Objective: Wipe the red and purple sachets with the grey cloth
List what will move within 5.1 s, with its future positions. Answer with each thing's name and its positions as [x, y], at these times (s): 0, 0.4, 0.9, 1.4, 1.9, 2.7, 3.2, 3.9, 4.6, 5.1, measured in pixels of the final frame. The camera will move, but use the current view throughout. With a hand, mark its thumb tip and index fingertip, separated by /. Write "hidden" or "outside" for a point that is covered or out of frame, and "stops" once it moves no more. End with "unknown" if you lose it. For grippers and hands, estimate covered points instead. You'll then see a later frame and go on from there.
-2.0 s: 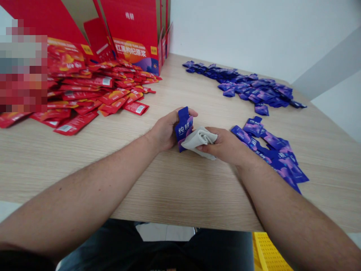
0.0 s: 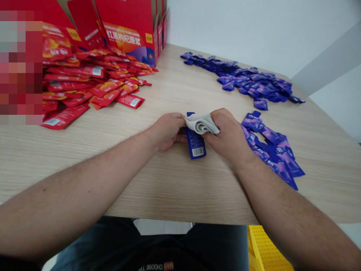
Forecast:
rolled grey cloth: [202, 124] [199, 153] [197, 135] [205, 119] [209, 117] [188, 150] [186, 148] [183, 150] [180, 149] [186, 153]
purple sachet: [195, 140] [190, 129] [191, 131] [195, 142] [195, 143] [177, 118] [167, 98] [154, 80] stops
left hand: [191, 124]/[190, 122] [186, 122]/[190, 117] [188, 123]/[188, 118] [193, 128]/[194, 123] [192, 131]/[193, 125] [171, 106]/[169, 104] [160, 85]/[160, 88] [154, 85]/[153, 81] [219, 123]/[218, 124] [231, 146]/[224, 131]
right hand: [203, 129]/[202, 127] [204, 153]/[199, 153] [201, 140]/[197, 138] [203, 124]/[204, 124] [204, 126]/[205, 124] [195, 152]/[185, 149] [194, 150]/[186, 147] [192, 152]/[185, 147] [188, 152]/[180, 142] [185, 154]/[177, 139]

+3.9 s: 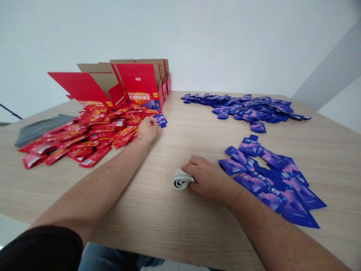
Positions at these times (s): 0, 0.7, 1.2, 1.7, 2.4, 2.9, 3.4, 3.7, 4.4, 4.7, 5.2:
rolled grey cloth: [182, 180] [179, 179] [186, 183] [180, 195] [193, 158] [196, 154] [194, 159] [196, 156] [180, 181] [179, 179] [194, 157]
purple sachet: [231, 166] [231, 166] [233, 165] [193, 155] [182, 173] [185, 170] [184, 172] [184, 177] [183, 155] [182, 155] [182, 168]
left hand: [159, 126]/[158, 123] [213, 152]/[213, 153] [230, 174]/[223, 158] [187, 165]/[182, 152] [184, 167]/[181, 164] [183, 159]/[182, 161] [188, 161]/[184, 161] [187, 165]/[186, 164] [183, 154]/[178, 154] [183, 154]/[178, 153] [185, 157]/[181, 156]
right hand: [190, 181]/[183, 177] [186, 181]/[179, 172] [185, 184]/[177, 169] [189, 197]/[186, 195] [192, 161]/[191, 161] [194, 159]/[194, 157] [197, 160]/[198, 159] [198, 158]/[200, 157] [190, 178]/[186, 176] [189, 178]/[184, 174] [196, 161]/[196, 161]

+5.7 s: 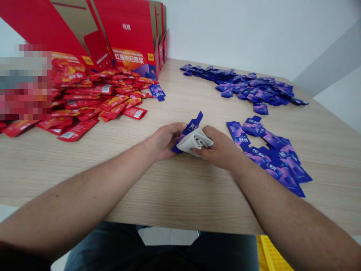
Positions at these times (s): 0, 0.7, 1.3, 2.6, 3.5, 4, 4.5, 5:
rolled grey cloth: [195, 142] [218, 121] [187, 167] [195, 137] [182, 154] [182, 153] [182, 161] [202, 129]
purple sachet: [187, 132] [186, 139] [186, 139] [149, 83] [150, 91] stops
purple sachet: [237, 133] [237, 133] [237, 133] [237, 133] [241, 139] [200, 122] [174, 139] [183, 153]
left hand: [188, 126]/[193, 127] [184, 127]/[185, 127] [183, 129]/[180, 128] [156, 78]/[153, 76] [232, 143]/[244, 141] [207, 122]/[207, 119] [178, 124]/[174, 127] [186, 136]/[184, 140]
right hand: [194, 147]/[196, 144] [213, 127]/[217, 125] [194, 164]/[186, 161] [200, 141]/[195, 136] [185, 152]/[179, 136] [189, 155]/[183, 146] [189, 163]/[182, 155] [201, 136]/[200, 134]

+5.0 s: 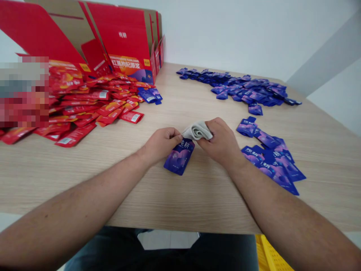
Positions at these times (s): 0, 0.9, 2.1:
rolled grey cloth: [197, 132] [178, 160] [192, 146]
purple sachet: [180, 155] [178, 141] [179, 142]
left hand: [183, 138]/[181, 143] [176, 131]/[174, 135] [177, 129]/[176, 133]
right hand: [197, 138]/[195, 136] [183, 162]/[183, 158] [191, 151]/[191, 149]

